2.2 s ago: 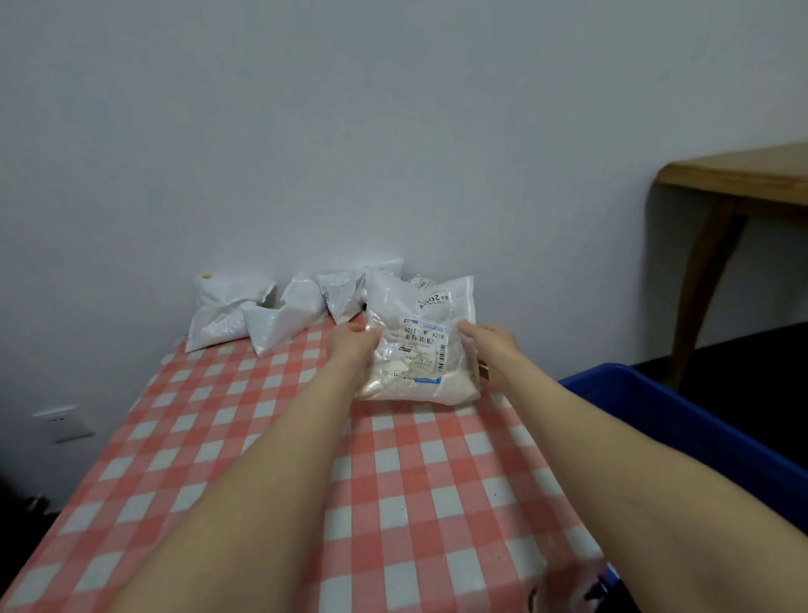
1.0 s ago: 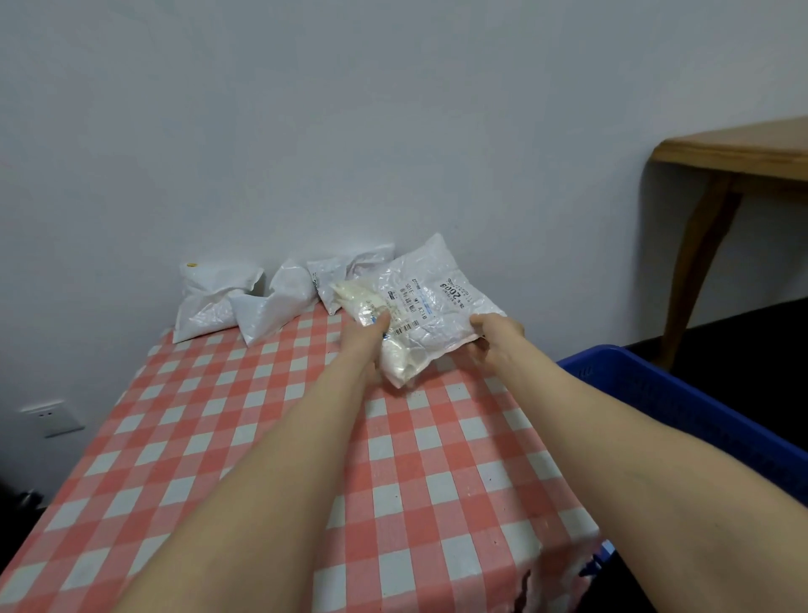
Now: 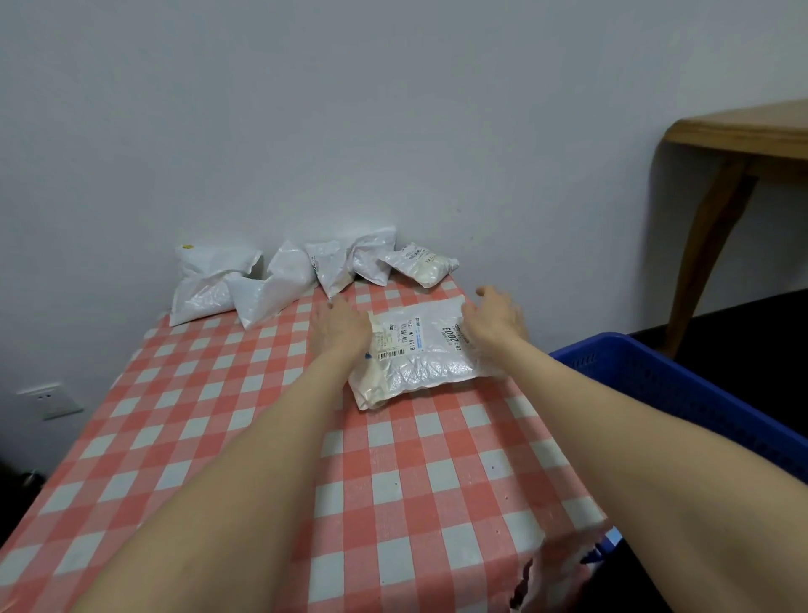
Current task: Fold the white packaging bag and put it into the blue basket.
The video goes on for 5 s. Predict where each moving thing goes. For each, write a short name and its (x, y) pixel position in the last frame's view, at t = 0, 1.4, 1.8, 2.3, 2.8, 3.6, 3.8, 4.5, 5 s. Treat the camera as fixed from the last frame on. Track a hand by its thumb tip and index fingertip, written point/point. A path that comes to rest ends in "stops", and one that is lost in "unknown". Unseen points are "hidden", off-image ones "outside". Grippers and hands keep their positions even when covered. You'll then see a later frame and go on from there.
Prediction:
white bubble mailer with blue-striped label: (419, 349) (411, 360) (410, 361) (410, 361) (411, 359) (415, 357) (424, 351) (416, 329) (425, 353)
left hand: (352, 311)/(337, 297) (393, 341)/(390, 321) (393, 343)/(389, 325) (393, 343)/(390, 327) (398, 343)/(398, 324) (396, 345)/(397, 327) (402, 338)/(395, 324) (357, 303)/(349, 310) (376, 333)/(354, 319)
right hand: (472, 302)/(480, 288) (412, 339)/(416, 320) (412, 340)/(415, 323) (411, 341)/(415, 324) (418, 341)/(419, 322) (422, 341)/(427, 321) (465, 342)/(486, 330) (463, 288)/(483, 290) (476, 333)/(480, 317)

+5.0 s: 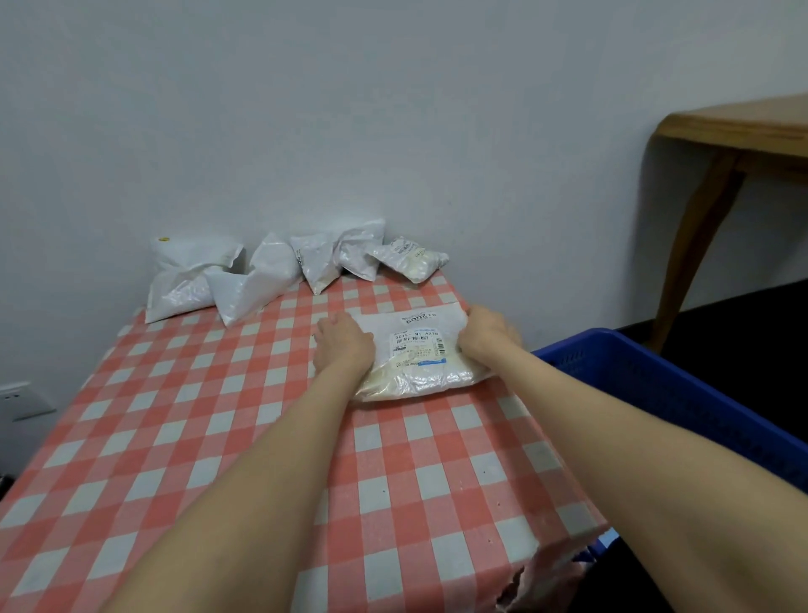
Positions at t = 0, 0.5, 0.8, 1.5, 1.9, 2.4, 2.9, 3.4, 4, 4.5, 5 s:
left hand: (363, 331)/(341, 316) (394, 328)/(390, 308) (396, 335)/(389, 316) (389, 332)/(384, 319) (393, 327)/(387, 309) (410, 355)/(403, 330) (410, 358)/(402, 332) (409, 359)/(403, 335) (397, 333)/(393, 313) (398, 337)/(394, 319) (396, 332)/(388, 317)
right hand: (466, 331)/(471, 314) (412, 327)/(415, 311) (414, 332)/(418, 315) (415, 330)/(416, 316) (431, 316)/(431, 306) (423, 350)/(425, 326) (423, 352)/(424, 328) (423, 354)/(424, 333) (421, 329)/(420, 311) (420, 332)/(420, 317) (431, 328)/(431, 310)

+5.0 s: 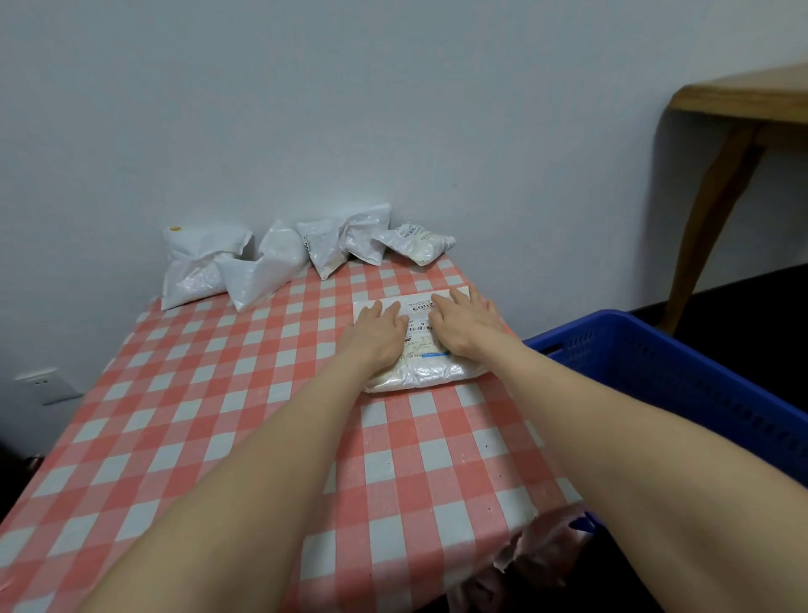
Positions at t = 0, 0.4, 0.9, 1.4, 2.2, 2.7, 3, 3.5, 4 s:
left hand: (401, 312)/(394, 298) (412, 334)/(412, 310) (411, 336)/(411, 314) (411, 336)/(411, 314) (376, 324)/(346, 319) (417, 334)/(419, 307) (420, 340)/(417, 316) (420, 339)/(419, 319) (395, 321)/(384, 321)
right hand: (436, 308)/(436, 291) (429, 332)/(428, 309) (430, 334)/(428, 311) (429, 334)/(428, 314) (407, 387)/(424, 309) (414, 393)/(424, 312) (410, 399)/(425, 320) (409, 396)/(424, 320) (415, 388)/(416, 332)

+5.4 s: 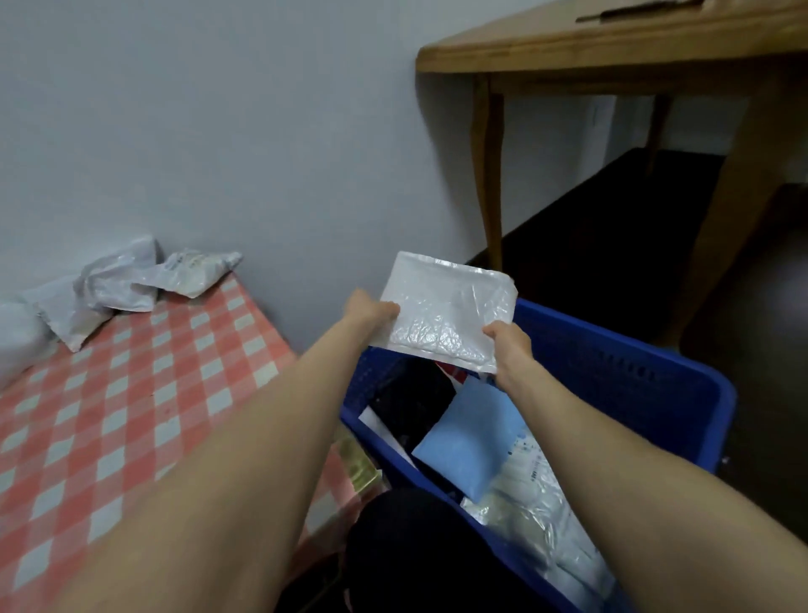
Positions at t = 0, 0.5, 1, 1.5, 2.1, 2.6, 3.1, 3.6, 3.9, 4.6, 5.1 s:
white bubble mailer with blue-striped label: (446, 311) (439, 339) (428, 379) (397, 386) stops
narrow white mailer with black print: (18, 339) (18, 339) (18, 339) (18, 339) (18, 339) (18, 339) (18, 339) (11, 352) outside (134, 327) (165, 338)
left hand: (396, 311)/(381, 315) (381, 325)/(385, 321) (369, 336)/(368, 334) (365, 332)/(371, 323) (198, 317)/(207, 300) (53, 380)/(53, 360) outside outside outside outside (10, 340)/(18, 356)
right hand: (481, 332)/(480, 327) (465, 386)/(466, 380) (454, 414)/(453, 410) (446, 373)/(472, 364) (294, 286)/(329, 263) (100, 343)/(144, 307) outside/(44, 336) outside outside (81, 311)/(93, 327) (147, 308)/(160, 321)

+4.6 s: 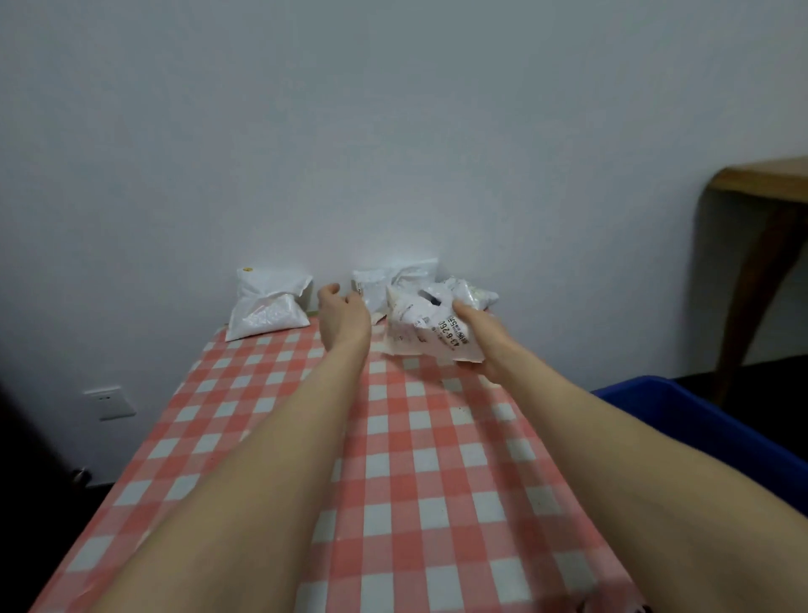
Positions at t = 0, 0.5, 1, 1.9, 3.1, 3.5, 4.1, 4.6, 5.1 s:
narrow white mailer with black print: (429, 324) (451, 342) (445, 355) (442, 384) (452, 387) (461, 392) (459, 391) (451, 391) (459, 383)
left hand: (345, 296)/(338, 287) (405, 308)/(400, 319) (380, 327)/(370, 325) (419, 376)/(414, 351) (429, 366)/(425, 354) (452, 380)/(448, 358) (450, 378)/(451, 361) (399, 357)/(376, 352) (425, 384)/(420, 361)
right hand: (450, 304)/(446, 318) (493, 319)/(491, 331) (503, 325)/(500, 339) (434, 377)/(432, 354) (469, 352)/(472, 329) (471, 378)/(475, 356) (470, 380)/(475, 359) (459, 379)/(477, 373) (468, 393)/(494, 384)

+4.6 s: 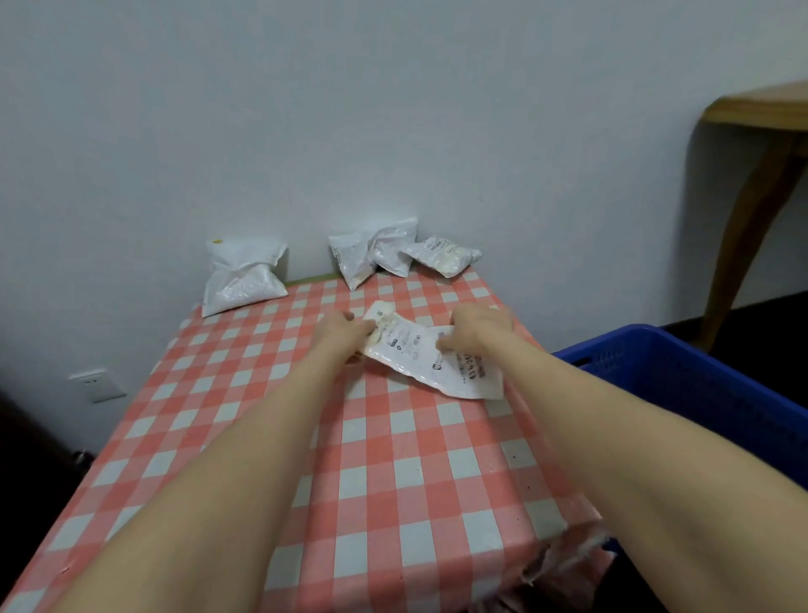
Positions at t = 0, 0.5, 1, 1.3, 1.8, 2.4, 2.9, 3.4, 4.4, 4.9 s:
left hand: (374, 321)/(352, 319) (402, 348)/(397, 324) (424, 318)/(414, 292) (424, 327)/(417, 301) (425, 328)/(419, 304) (439, 342)/(432, 314) (441, 361)/(431, 334) (440, 362)/(428, 338) (421, 339)/(404, 317) (414, 337)/(398, 315)
right hand: (437, 340)/(455, 333) (445, 353)/(473, 343) (433, 317)/(434, 289) (431, 329)/(433, 302) (432, 330)/(434, 305) (452, 346)/(452, 318) (456, 362)/(457, 337) (457, 362)/(458, 338) (462, 352)/(461, 329) (465, 342)/(489, 323)

